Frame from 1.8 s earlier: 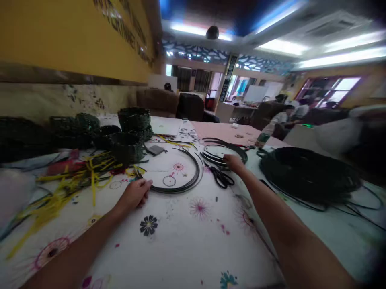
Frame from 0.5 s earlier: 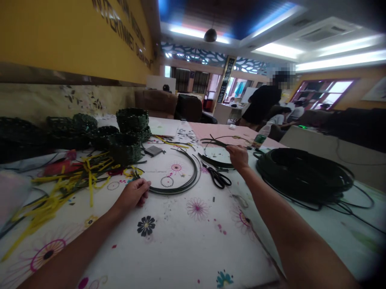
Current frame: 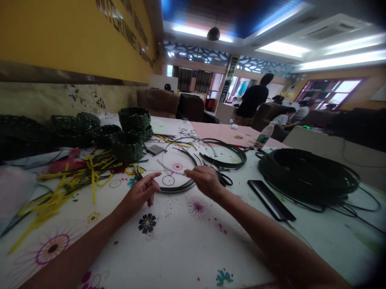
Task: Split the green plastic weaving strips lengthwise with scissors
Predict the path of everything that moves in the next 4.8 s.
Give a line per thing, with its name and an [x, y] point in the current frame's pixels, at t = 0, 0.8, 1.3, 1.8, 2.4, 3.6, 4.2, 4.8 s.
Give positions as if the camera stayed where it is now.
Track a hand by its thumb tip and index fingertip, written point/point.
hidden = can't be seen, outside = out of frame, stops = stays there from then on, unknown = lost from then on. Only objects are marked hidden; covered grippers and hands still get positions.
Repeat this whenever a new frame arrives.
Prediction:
black scissors: [224, 178] [224, 178] [224, 178] [224, 178] [224, 178] [224, 178] [224, 178] [216, 174]
wide green plastic strip: hidden hidden hidden hidden hidden [229, 142] [209, 139] [158, 146]
thin green plastic strip: [192, 164] [170, 190] hidden hidden hidden hidden hidden hidden
bundle of narrow green strips: [182, 189] [177, 189] [175, 192] [178, 185] [183, 196] [185, 196] [185, 197] [185, 201]
left hand: [159, 184]/[161, 174] [136, 170]/[134, 176] [139, 174]/[138, 170] [157, 184]/[155, 168] [163, 198]/[160, 196] [163, 197]/[161, 195] [157, 186]/[159, 187] [148, 178]/[151, 177]
right hand: [188, 174]/[184, 175] [186, 184]/[186, 188] [183, 194]/[184, 192] [181, 186]/[184, 188] [227, 166]/[226, 158] [232, 155]/[228, 152] [185, 185]/[186, 178] [223, 183]/[218, 173]

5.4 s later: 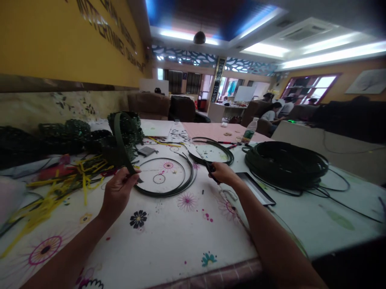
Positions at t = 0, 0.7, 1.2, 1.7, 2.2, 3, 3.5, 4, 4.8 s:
black scissors: [206, 165] [171, 190] [170, 202] [168, 201] [168, 202] [168, 202] [168, 203] stops
wide green plastic strip: [119, 136] [114, 152] [119, 159] stops
left hand: [139, 174]/[140, 172] [131, 161]/[124, 165] [137, 165]/[129, 169] stops
right hand: [211, 175]/[210, 174] [178, 200]/[170, 196] [169, 213]/[165, 203] [168, 212]/[163, 204] [168, 214]/[163, 204] [168, 214]/[162, 203] [168, 215]/[162, 203] [166, 213]/[164, 206] [167, 216]/[164, 206]

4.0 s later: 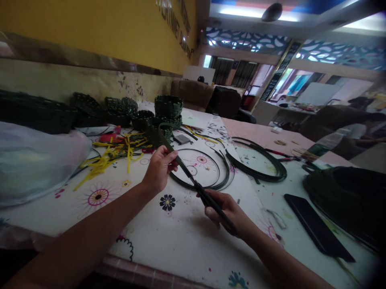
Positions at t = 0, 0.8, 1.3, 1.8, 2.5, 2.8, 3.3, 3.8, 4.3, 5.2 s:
wide green plastic strip: [163, 140] [162, 140] [161, 141] [162, 143] [162, 143] [163, 143] [173, 145] [172, 144] [173, 149] [166, 145]
left hand: [180, 153]/[172, 155] [179, 151]/[171, 154] [171, 146]/[162, 150] [170, 146]/[162, 153] [171, 147]/[168, 152] [173, 145]/[167, 153] [186, 157]/[182, 162] [186, 159]/[182, 163] [177, 147]/[172, 154] [175, 150]/[169, 158]
right hand: [203, 211]/[198, 200] [203, 214]/[196, 200] [201, 214]/[196, 207] [207, 217]/[196, 203] [219, 219]/[196, 205] [215, 221]/[196, 204] [208, 208]/[200, 199] [205, 209]/[199, 196] [206, 210]/[198, 202] [205, 213]/[194, 203]

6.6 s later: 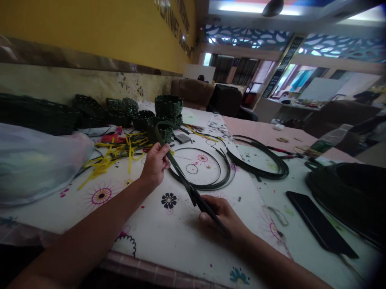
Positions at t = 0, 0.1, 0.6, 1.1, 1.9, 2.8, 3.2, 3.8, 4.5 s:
black scissors: [204, 207] [205, 208] [205, 209] [207, 205] [206, 207] [205, 211] [207, 212] [207, 216] [207, 216]
wide green plastic strip: [167, 151] [168, 150] [167, 151] [168, 151] [170, 155] [171, 159] [173, 160] [172, 161] [174, 164]
right hand: [199, 215]/[197, 210] [199, 216]/[193, 205] [199, 218]/[194, 214] [202, 214]/[193, 202] [201, 217]/[194, 209] [198, 218]/[194, 214] [199, 222]/[193, 207] [197, 227]/[197, 218] [198, 226]/[199, 220]

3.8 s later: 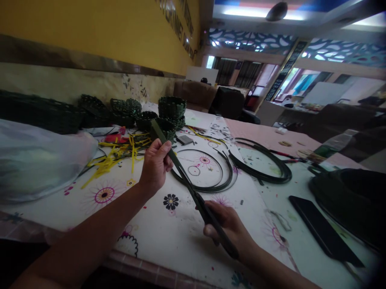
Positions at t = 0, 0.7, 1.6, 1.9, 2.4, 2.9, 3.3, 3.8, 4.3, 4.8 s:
wide green plastic strip: [176, 162] [179, 165] [179, 165] [179, 168] [179, 167] [181, 168] [179, 169] [182, 171] [182, 171] [181, 174]
left hand: [173, 143]/[164, 153] [177, 147]/[166, 158] [177, 146]/[166, 156] [177, 145]/[168, 152] [176, 144]/[168, 153] [179, 149]/[170, 157] [173, 143]/[163, 152] [179, 150]/[169, 158] [177, 147]/[168, 156] [171, 144]/[162, 153]
right hand: [201, 229]/[200, 220] [202, 228]/[202, 222] [202, 229]/[202, 223] [199, 231]/[196, 217] [201, 229]/[204, 224] [201, 230]/[198, 212] [199, 230]/[199, 220] [201, 228]/[197, 214] [199, 226]/[196, 207] [198, 229]/[197, 219]

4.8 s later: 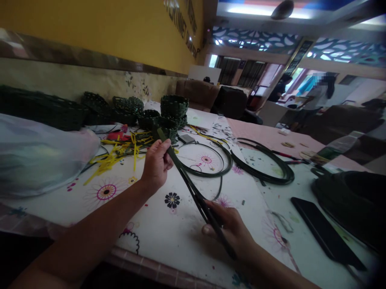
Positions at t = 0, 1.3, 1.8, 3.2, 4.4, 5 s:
wide green plastic strip: [183, 173] [185, 174] [186, 174] [189, 178] [189, 180] [191, 180]
left hand: [174, 142]/[164, 152] [178, 146]/[169, 154] [179, 147]/[169, 155] [182, 151]/[174, 159] [178, 147]/[168, 157] [180, 149]/[171, 158]
right hand: [200, 227]/[199, 218] [201, 224]/[196, 210] [202, 223]/[198, 208] [201, 222]/[198, 209] [200, 222]/[199, 215] [200, 220]/[198, 209]

